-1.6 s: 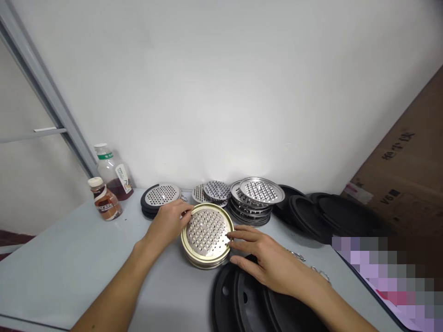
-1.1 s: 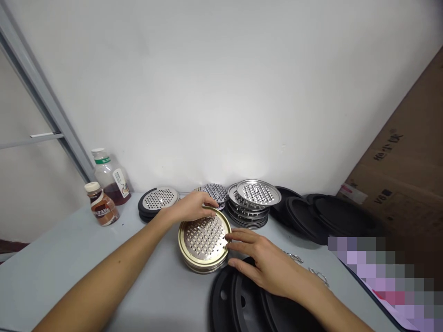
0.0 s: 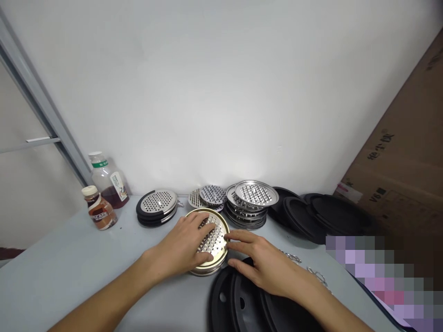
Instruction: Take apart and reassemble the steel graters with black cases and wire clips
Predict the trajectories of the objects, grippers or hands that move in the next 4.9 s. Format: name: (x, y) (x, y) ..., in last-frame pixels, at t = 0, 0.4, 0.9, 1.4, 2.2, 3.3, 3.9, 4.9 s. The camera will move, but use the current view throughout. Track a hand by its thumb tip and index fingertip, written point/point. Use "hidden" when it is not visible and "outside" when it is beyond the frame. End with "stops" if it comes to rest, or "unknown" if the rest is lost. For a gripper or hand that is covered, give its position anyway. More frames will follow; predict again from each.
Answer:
small perforated steel disc: (208, 238) (207, 235) (205, 230) (208, 212) (211, 192) stops
round black grater case: (143, 207) (143, 207) (143, 207) (143, 207) (143, 207) (142, 203) (244, 232) (310, 306)
rimmed steel grater lid: (159, 202) (159, 202) (159, 202) (159, 202) (159, 202) (152, 196) (267, 222) (285, 223)
left hand: (208, 258)/(219, 229) (204, 251)/(214, 231) (204, 247)/(211, 229) unknown
right hand: (231, 263)/(222, 251) (233, 260)/(223, 246) (232, 259)/(223, 246) (241, 245)/(231, 233) (243, 230)/(247, 243) (250, 223)/(246, 226) (279, 201)/(269, 195) (281, 198)/(272, 192)

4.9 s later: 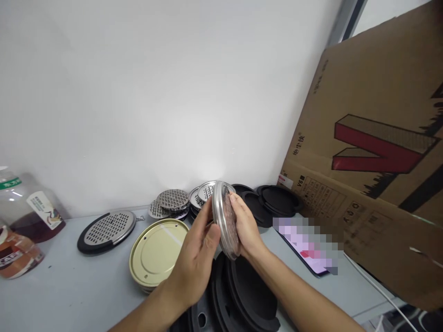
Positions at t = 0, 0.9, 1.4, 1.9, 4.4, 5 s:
rimmed steel grater lid: (229, 219) (224, 232) (217, 214) (225, 204) (211, 192) (211, 192)
round steel base tray: (219, 219) (209, 224) (160, 201) (163, 252) (158, 255) (158, 255)
round black grater case: (95, 241) (95, 241) (95, 241) (95, 241) hidden (241, 239)
rimmed steel grater lid: (110, 228) (110, 228) (110, 228) (110, 228) hidden (275, 189)
left hand: (216, 224)/(214, 197) (211, 239)/(211, 206) (145, 201)/(142, 191) (160, 220)/(158, 205) unknown
right hand: (231, 196)/(226, 191) (233, 214)/(209, 211) (232, 200)/(224, 196) (238, 193)/(232, 190) (231, 200)/(228, 187) (284, 177)/(281, 178)

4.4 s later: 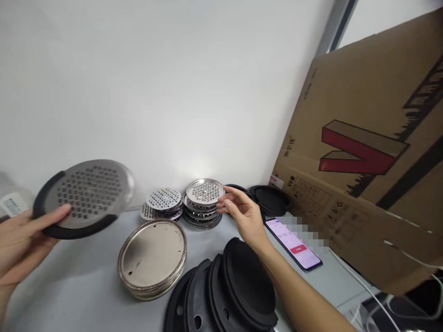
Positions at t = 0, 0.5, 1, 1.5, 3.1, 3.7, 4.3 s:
round black grater case: hidden (237, 239) (252, 270) (253, 297) hidden hidden hidden
rimmed steel grater lid: hidden (270, 190) (248, 200) (255, 219) (230, 251) (202, 251) (223, 249)
round steel base tray: hidden hidden hidden (241, 219) hidden (168, 190) (147, 243)
right hand: (227, 200)/(224, 188) (277, 178)/(274, 179) (248, 186)/(245, 190) (245, 197)/(232, 190) (256, 223)/(227, 223) (213, 229)/(207, 217) (235, 229)/(232, 215)

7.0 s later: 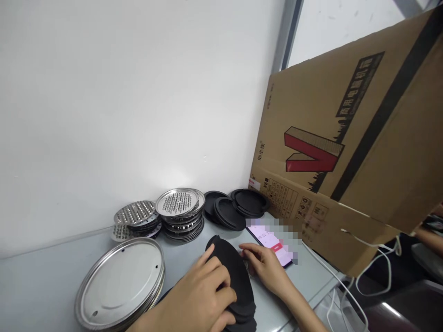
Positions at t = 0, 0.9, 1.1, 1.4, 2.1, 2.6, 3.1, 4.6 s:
round black grater case: (232, 275) (135, 253) (129, 245) (130, 249) outside outside outside (143, 255)
small wire clip: hidden (185, 234) (173, 228) (168, 223) (149, 291) (144, 296) (148, 282) (253, 180)
left hand: (232, 319)/(234, 304) (113, 237)/(129, 225) (108, 234)/(120, 220) (108, 237)/(120, 220) (142, 311)/(154, 288) (139, 319)/(148, 294) (144, 302)/(148, 282) (133, 239)/(127, 238)
right hand: (245, 248)/(237, 247) (286, 261)/(292, 244) unknown

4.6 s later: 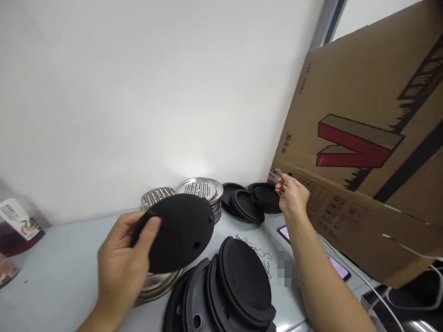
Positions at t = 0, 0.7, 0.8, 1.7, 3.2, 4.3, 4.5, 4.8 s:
round black grater case: (245, 279) (245, 279) (245, 279) (196, 226) (177, 304) (207, 212) (248, 201) (264, 180)
round black grater case: (174, 232) (254, 205) (253, 205) hidden hidden hidden hidden hidden
small wire clip: (278, 172) (276, 173) (262, 185) hidden hidden hidden hidden hidden
small wire clip: hidden hidden hidden (242, 221) (182, 248) (259, 250) hidden hidden
left hand: (166, 217)/(160, 216) (263, 203)/(260, 196) (262, 210)/(258, 204) (197, 218)/(194, 207) (174, 252)/(178, 257) (206, 195)/(209, 194) (269, 202)/(273, 205) (280, 186)/(268, 199)
right hand: (283, 174)/(284, 177) (281, 175)/(278, 177) (269, 184)/(267, 187) (238, 200)/(215, 208) (190, 249)/(183, 256) (264, 245)/(263, 253) (265, 242)/(262, 246) (269, 238)/(265, 240)

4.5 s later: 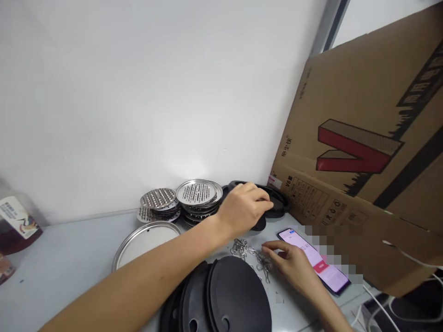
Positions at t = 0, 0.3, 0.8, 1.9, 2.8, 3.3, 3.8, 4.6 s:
round black grater case: (248, 205) (263, 184) (266, 193) stops
round black grater case: (239, 295) (239, 295) (252, 309) hidden (164, 293) (159, 323) (158, 330) (177, 315)
small wire clip: hidden hidden hidden hidden (186, 240) (181, 265) (178, 267) (179, 254)
left hand: (268, 207)/(272, 209) (279, 190)/(268, 204) (269, 318)/(258, 290) unknown
right hand: (265, 247)/(262, 251) (268, 243)/(265, 245) (264, 247)/(260, 252) (256, 256)/(252, 265) (187, 246)/(172, 235) (192, 265)/(175, 259) (196, 273)/(180, 260) (189, 256)/(178, 245)

